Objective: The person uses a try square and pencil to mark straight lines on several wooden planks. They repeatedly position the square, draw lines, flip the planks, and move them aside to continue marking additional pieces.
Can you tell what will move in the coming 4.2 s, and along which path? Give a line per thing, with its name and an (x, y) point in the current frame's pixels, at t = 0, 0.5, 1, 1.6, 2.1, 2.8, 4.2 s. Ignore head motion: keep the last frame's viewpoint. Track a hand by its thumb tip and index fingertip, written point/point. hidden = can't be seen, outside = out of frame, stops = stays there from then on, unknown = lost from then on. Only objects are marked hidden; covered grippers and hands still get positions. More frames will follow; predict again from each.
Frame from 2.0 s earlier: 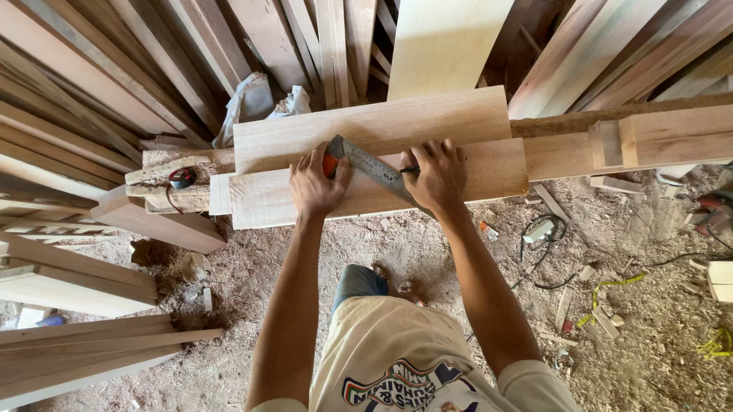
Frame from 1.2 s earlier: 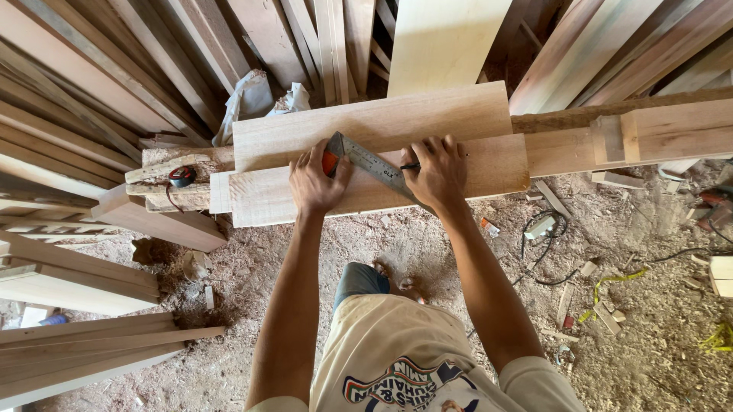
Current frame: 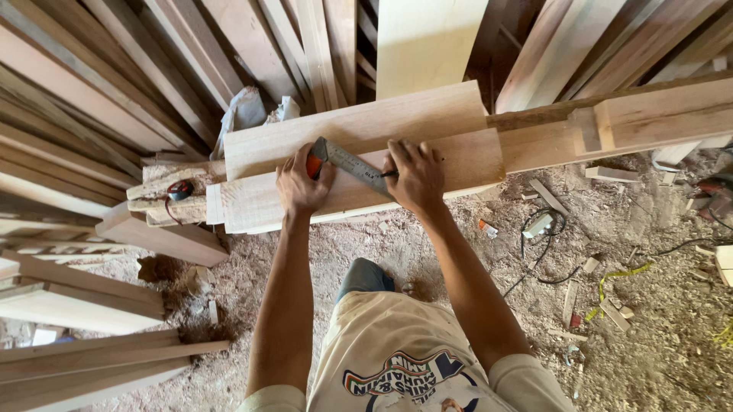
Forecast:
metal try square with orange handle: (353, 167) (329, 146) (457, 187) (488, 175) (486, 172) (486, 174) (466, 170)
black pencil: (389, 174) (413, 248) (490, 250) (507, 238) (508, 237) (568, 227) (531, 266)
narrow wooden plank: (362, 183) (367, 203) stops
left hand: (324, 166)/(313, 147) (309, 176)/(299, 171) (463, 260)/(474, 226) (466, 247)/(492, 211) (470, 249)/(483, 209) (469, 252)/(488, 207) (454, 228)/(468, 202)
right hand: (386, 159)/(393, 144) (418, 230)/(421, 215) (471, 232)/(461, 228) (484, 224)/(473, 225) (484, 222)/(479, 233) (564, 210)/(540, 214) (527, 255)/(511, 260)

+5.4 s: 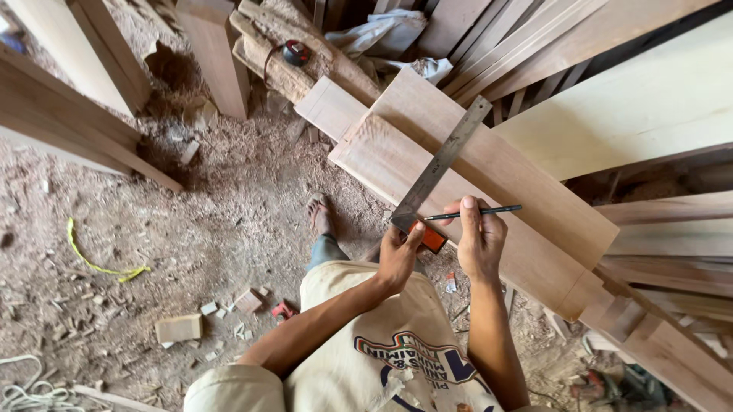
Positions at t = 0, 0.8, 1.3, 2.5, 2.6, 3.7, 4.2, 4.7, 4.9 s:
metal try square with orange handle: (433, 174) (412, 162) (422, 164) (423, 174) (422, 174) (419, 178) (467, 216) (501, 196) (484, 211)
black pencil: (474, 213) (470, 206) (475, 210) (465, 213) (468, 212) (376, 223) (511, 253) (512, 252) (525, 290)
narrow wooden plank: (458, 212) (458, 212) (458, 212) (458, 212) (458, 212) (458, 212) (458, 212) (443, 218) (441, 223)
left hand: (419, 224)/(419, 223) (401, 214)/(402, 208) (403, 213)/(400, 207) (407, 224)/(406, 217) (407, 224)/(406, 219) (406, 232)/(396, 223) (459, 262)/(450, 252) (441, 231)/(477, 194) (434, 239)/(452, 217)
right hand: (467, 201)/(450, 210) (458, 196)/(446, 210) (456, 212)/(454, 220) (450, 209)/(447, 201) (454, 209)/(447, 204) (356, 231)/(361, 229) (478, 252)/(505, 226) (480, 268)/(523, 226) (501, 289)/(537, 257)

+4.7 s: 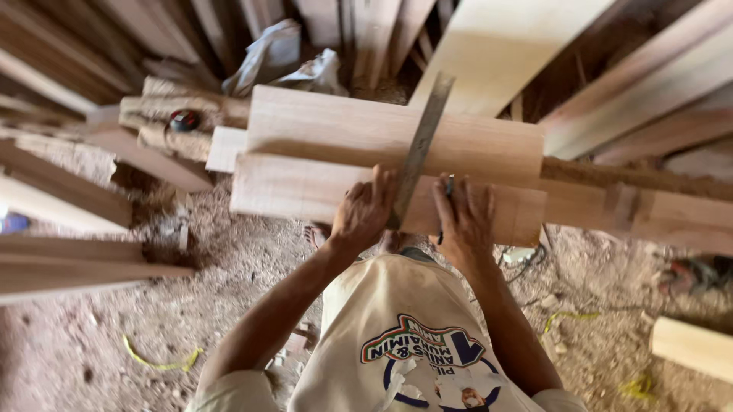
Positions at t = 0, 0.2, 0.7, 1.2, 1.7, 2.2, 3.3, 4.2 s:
metal try square with orange handle: (417, 158) (405, 181) (423, 112) (423, 106) (432, 104) (425, 115) (314, 202) (292, 195)
black pencil: (446, 209) (459, 246) (501, 221) (500, 238) (487, 230) (525, 247) (411, 175) (384, 115)
narrow wooden plank: (387, 200) (384, 206) (395, 171) (396, 166) (401, 162) (393, 166) (358, 191) (365, 161)
left hand: (381, 216)/(389, 169) (368, 230)/(376, 202) (399, 145)/(404, 131) (404, 144)/(400, 134) (411, 137)/(415, 126) (396, 139)/(406, 133) (378, 184)/(361, 159) (307, 246)/(309, 244)
right hand: (428, 237)/(438, 181) (439, 254)/(452, 210) (492, 203)/(499, 195) (489, 213)/(492, 209) (478, 213)/(485, 208) (519, 223)/(517, 220) (387, 174)/(383, 160) (361, 116)/(354, 107)

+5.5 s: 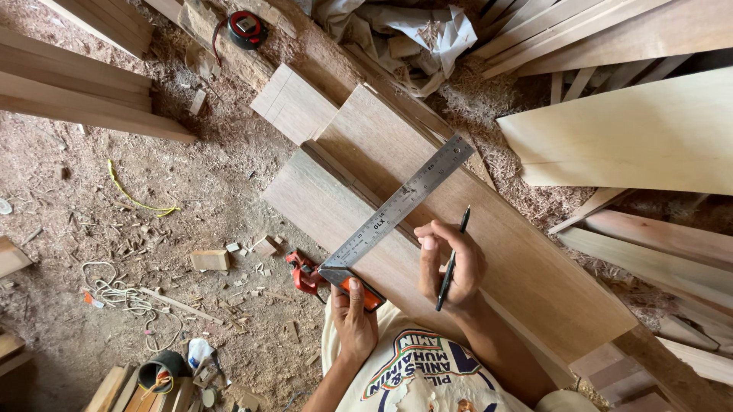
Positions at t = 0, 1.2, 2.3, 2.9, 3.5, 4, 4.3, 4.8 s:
metal try square with orange handle: (384, 221) (384, 227) (380, 199) (388, 189) (381, 195) (454, 233) (533, 302) (531, 334)
black pencil: (454, 259) (391, 202) (406, 253) (367, 223) (290, 284) (567, 289) outside outside
narrow wooden plank: (403, 254) (403, 254) (403, 254) (403, 254) (403, 254) (403, 254) (403, 254) (407, 232)
left hand: (351, 283)/(353, 267) (366, 269)/(366, 260) (348, 261)/(352, 253) (350, 258)/(350, 245) (361, 261)/(358, 253) (432, 304)/(416, 304) (476, 273)/(485, 280) (545, 314)/(558, 284)
right hand: (430, 235)/(438, 221) (370, 205)/(376, 205) (384, 240)/(383, 240) (348, 224)/(348, 225) (271, 290)/(278, 275) (564, 268)/(553, 266) (615, 411)/(592, 399) outside

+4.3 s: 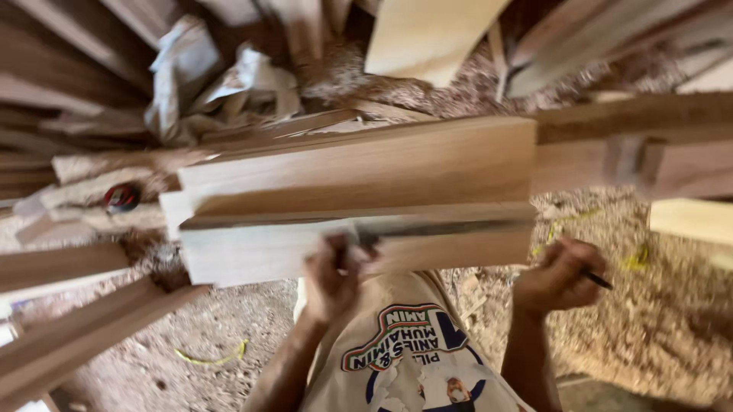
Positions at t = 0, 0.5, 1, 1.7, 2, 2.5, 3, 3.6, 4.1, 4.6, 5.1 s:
metal try square with orange handle: (418, 229) (468, 246) (482, 244) (484, 243) (488, 252) (484, 245) (531, 174) (232, 229) (103, 293) (189, 286) (181, 316)
black pencil: (589, 275) (574, 322) (568, 299) (508, 261) (511, 295) (569, 265) (564, 221) (275, 271) (140, 329) (223, 314) (220, 341)
narrow wooden plank: (361, 244) (346, 250) (358, 242) (380, 240) (393, 247) (379, 263) (325, 281) outside outside outside outside
left hand: (358, 248)/(364, 248) (464, 221)/(451, 190) (468, 223)/(465, 190) (470, 221)/(467, 193) (475, 225)/(470, 196) (470, 225)/(458, 187) (359, 276)/(348, 222) outside/(82, 406) (77, 362)/(109, 340) (4, 320)/(27, 294) (25, 293)/(48, 277)
right hand: (581, 247)/(561, 252) (580, 301)/(563, 301) (572, 284)/(547, 272) (503, 256)/(504, 245) (503, 279)/(500, 281) (522, 260)/(552, 237) (516, 219)/(531, 227) (247, 270)/(263, 280) (130, 323)/(143, 334) (209, 317)/(215, 316) (205, 351)/(208, 348)

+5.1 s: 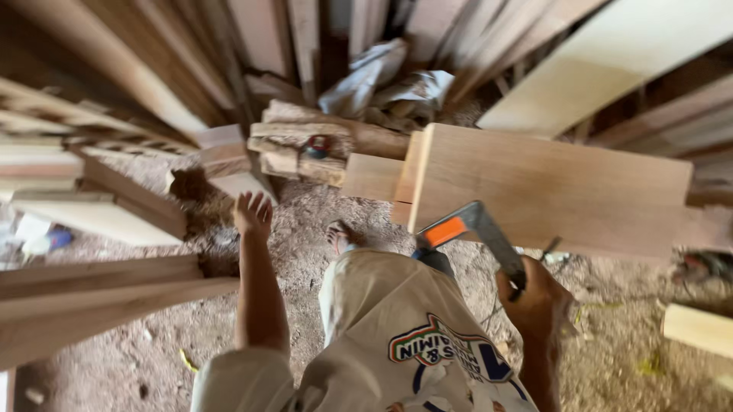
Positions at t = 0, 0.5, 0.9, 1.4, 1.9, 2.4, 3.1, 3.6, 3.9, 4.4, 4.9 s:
metal try square with orange handle: (490, 235) (495, 260) (469, 209) (476, 200) (468, 201) (471, 198) (473, 198) (472, 198) (459, 218) (456, 227) (461, 214)
black pencil: (541, 259) (542, 261) (648, 263) (604, 279) (596, 286) (587, 287) (594, 283) (491, 216) (468, 186) (462, 201) (518, 200)
left hand: (240, 193)/(251, 188) (449, 260)/(450, 256) (447, 265)/(442, 255) (478, 250)/(476, 245) (471, 245)/(471, 238) (474, 243)/(474, 237) (476, 244)/(477, 237) (477, 245)/(473, 240) (468, 252)/(462, 249) (465, 263)/(462, 263) (466, 258)/(466, 254)
right hand: (505, 268)/(516, 264) (523, 279)/(528, 256) (599, 266)/(637, 241) (587, 275)/(577, 251) (580, 282)/(568, 258) (573, 284)/(557, 265) (572, 276)/(565, 266) (469, 231)/(467, 230) (453, 203)/(459, 201) (446, 204)/(445, 203) (501, 199)/(490, 205)

